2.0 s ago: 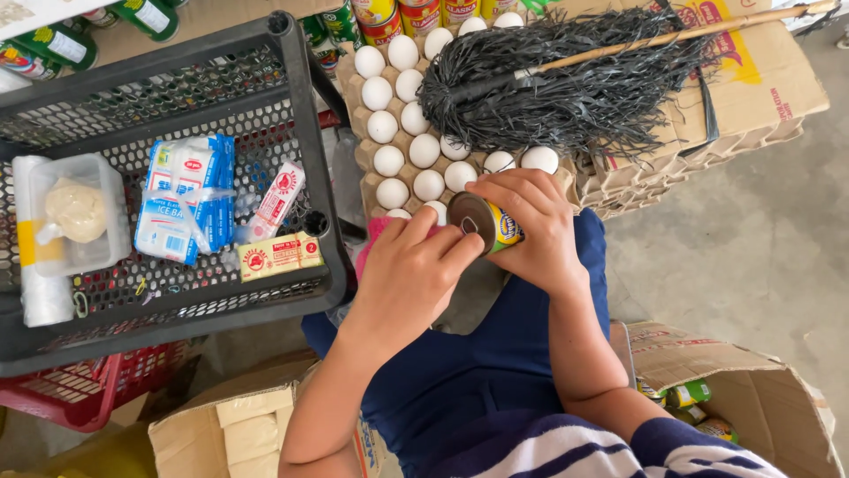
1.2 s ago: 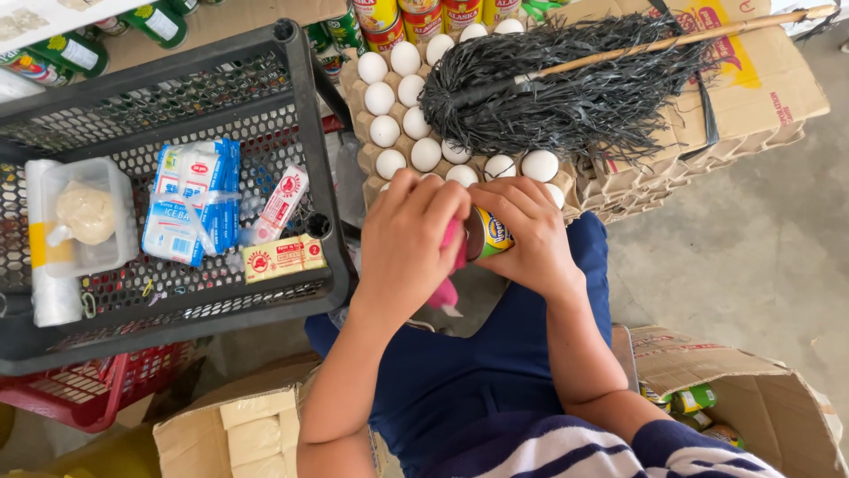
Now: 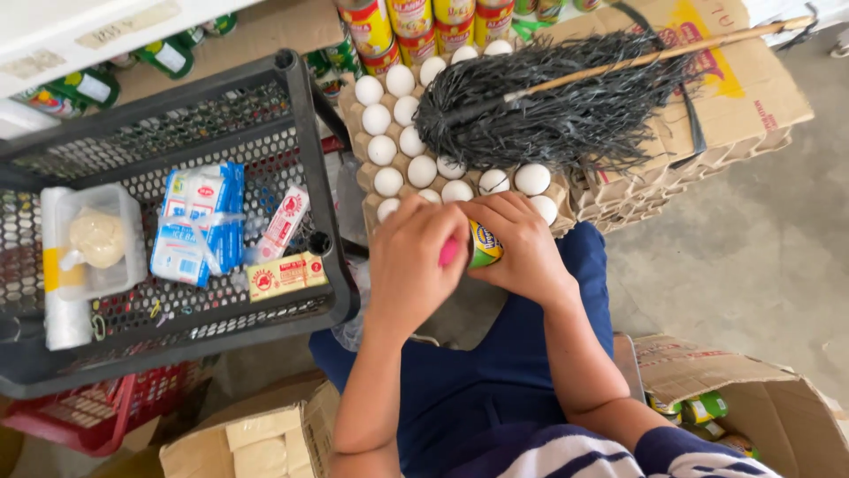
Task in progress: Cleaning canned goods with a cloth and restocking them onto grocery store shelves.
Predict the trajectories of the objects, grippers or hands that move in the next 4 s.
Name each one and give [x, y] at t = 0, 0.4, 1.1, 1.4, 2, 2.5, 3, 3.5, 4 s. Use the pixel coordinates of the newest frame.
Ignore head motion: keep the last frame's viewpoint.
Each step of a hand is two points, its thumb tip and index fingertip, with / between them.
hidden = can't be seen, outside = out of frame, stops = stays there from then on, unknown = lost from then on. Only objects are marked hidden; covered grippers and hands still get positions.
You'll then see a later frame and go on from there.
green and yellow Argentina Giniling can: [482, 246] [512, 227] [465, 227] [418, 199] outside outside outside outside outside
pink cloth: [448, 252] [426, 237] [430, 177] [403, 205] stops
left hand: [459, 237]/[449, 235] [457, 193]/[449, 188] [465, 283]/[424, 182] [416, 272]/[352, 160] outside outside outside outside outside
right hand: [467, 266]/[457, 208] [514, 237]/[496, 166] [508, 281]/[502, 157] [432, 251]/[444, 147] [113, 6]/outside outside outside outside [197, 1]/outside

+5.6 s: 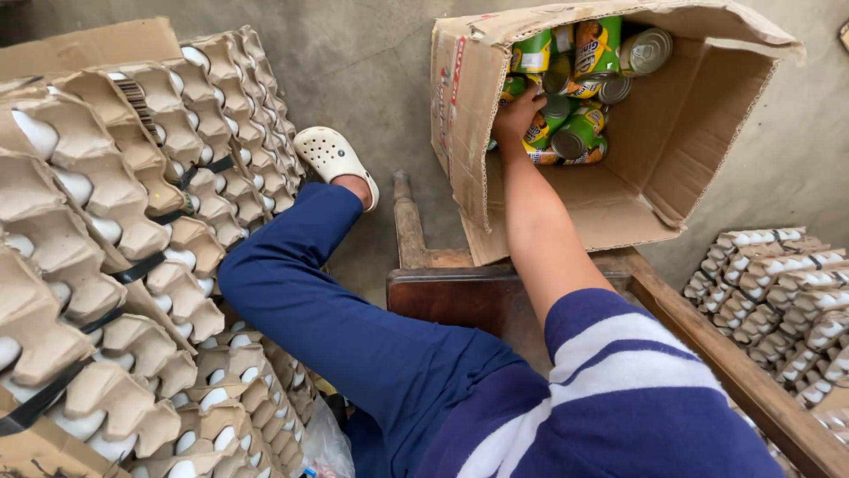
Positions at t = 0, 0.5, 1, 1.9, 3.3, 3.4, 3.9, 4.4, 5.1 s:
green and yellow Argentina Giniling can: hidden [534, 110] outside outside outside outside outside outside outside
right hand: [498, 95]/[535, 78] [513, 121]/[582, 99] outside outside outside outside outside outside outside

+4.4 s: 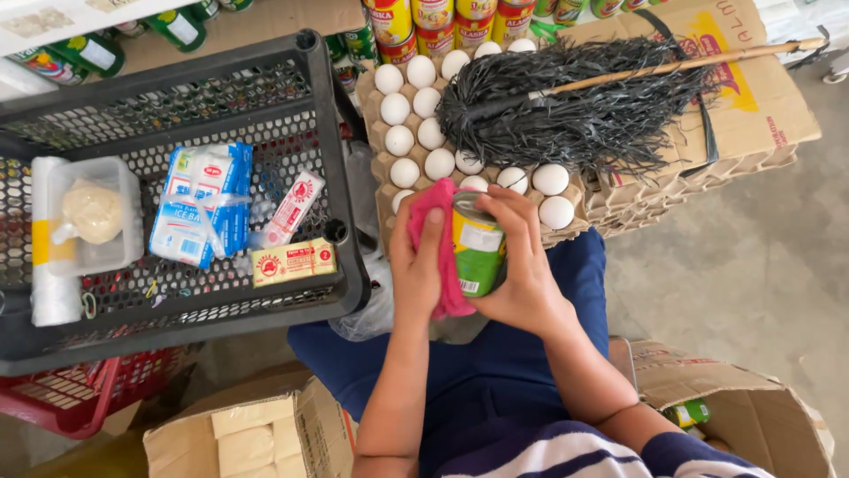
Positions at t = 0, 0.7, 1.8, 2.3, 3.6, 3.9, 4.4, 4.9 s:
green and yellow Argentina Giniling can: [478, 244] [490, 243] [481, 228] [476, 249] [475, 252] [474, 250] [466, 260] [471, 249]
pink cloth: [436, 247] [451, 241] [440, 238] [441, 243] [440, 252] [442, 253] [454, 321] [438, 255]
left hand: [442, 216]/[444, 196] [460, 229]/[444, 195] [474, 249]/[444, 211] [440, 225]/[430, 195] [450, 216]/[431, 189] [465, 264]/[436, 228] [429, 230]/[458, 218] [434, 227]/[428, 203]
right hand: [460, 278]/[481, 203] [468, 255]/[492, 209] [463, 260]/[486, 210] [457, 274]/[480, 214] [462, 285]/[469, 216] [466, 276]/[473, 217] [446, 295]/[482, 212] [458, 275]/[471, 214]

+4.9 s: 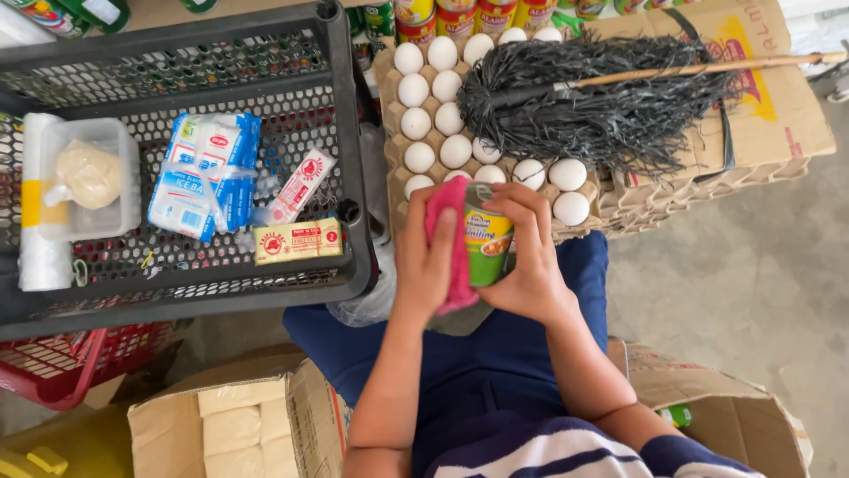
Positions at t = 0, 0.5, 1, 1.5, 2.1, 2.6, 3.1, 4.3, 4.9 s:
green and yellow Argentina Giniling can: [486, 238] [479, 228] [524, 213] [527, 219] [537, 224] [540, 231] [523, 253] [512, 259] [510, 257]
pink cloth: [450, 242] [456, 293] [477, 258] [470, 271] [503, 292] [468, 303] [459, 262] [435, 258] [432, 252]
left hand: [449, 212]/[443, 187] [431, 216]/[453, 200] [488, 254]/[471, 240] [489, 254]/[477, 248] [520, 273]/[504, 268] [473, 276]/[462, 265] [510, 294]/[508, 274] [481, 292]/[477, 279] [468, 284]/[479, 267]
right hand: [469, 264]/[490, 201] [472, 327]/[507, 181] [558, 193]/[516, 181] [567, 201]/[522, 181] [580, 201]/[528, 183] [530, 244]/[565, 172] [490, 265]/[517, 211] [496, 263]/[507, 218] [499, 261]/[503, 216]

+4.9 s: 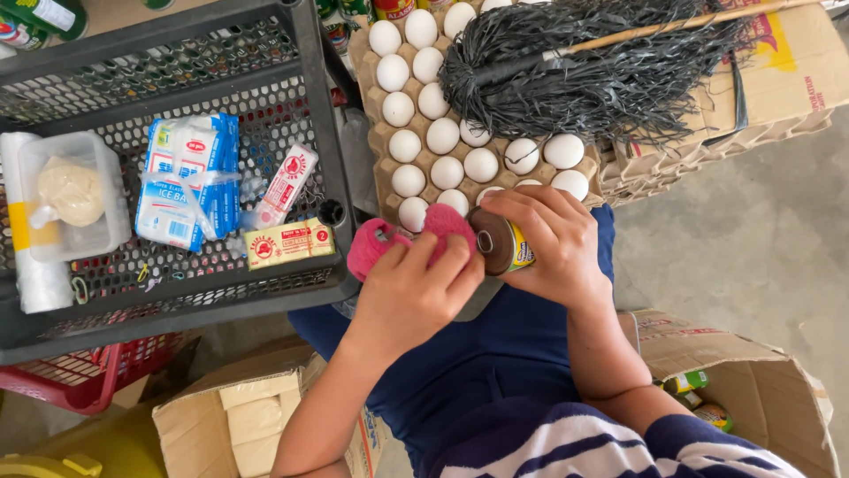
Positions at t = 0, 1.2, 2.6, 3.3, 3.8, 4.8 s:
green and yellow Argentina Giniling can: [501, 242] [503, 253] [505, 242] [502, 245] [534, 193] [565, 223]
pink cloth: [418, 242] [458, 260] [438, 261] [462, 242] [462, 229] [458, 183]
left hand: [458, 273]/[468, 254] [475, 236]/[465, 223] [475, 249]/[469, 238] [483, 230]/[472, 202] [496, 238]/[463, 211] [466, 161]/[440, 132]
right hand: [490, 246]/[491, 199] [476, 258]/[493, 210] [479, 265]/[501, 199] [482, 272]/[498, 197] [590, 164]/[524, 149] [613, 226]/[556, 141]

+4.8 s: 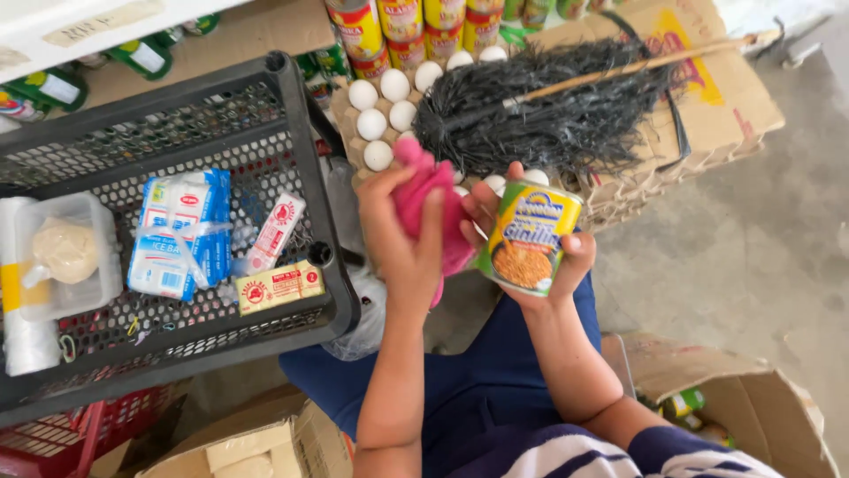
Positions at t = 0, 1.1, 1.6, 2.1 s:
green and yellow Argentina Giniling can: [529, 239] [48, 20] outside outside
pink cloth: [431, 212] [348, 184] stops
left hand: [435, 193]/[408, 170] [120, 53]/[43, 31] outside outside
right hand: [570, 237]/[513, 169] [111, 66]/[105, 9] [62, 22]/outside [126, 50]/outside

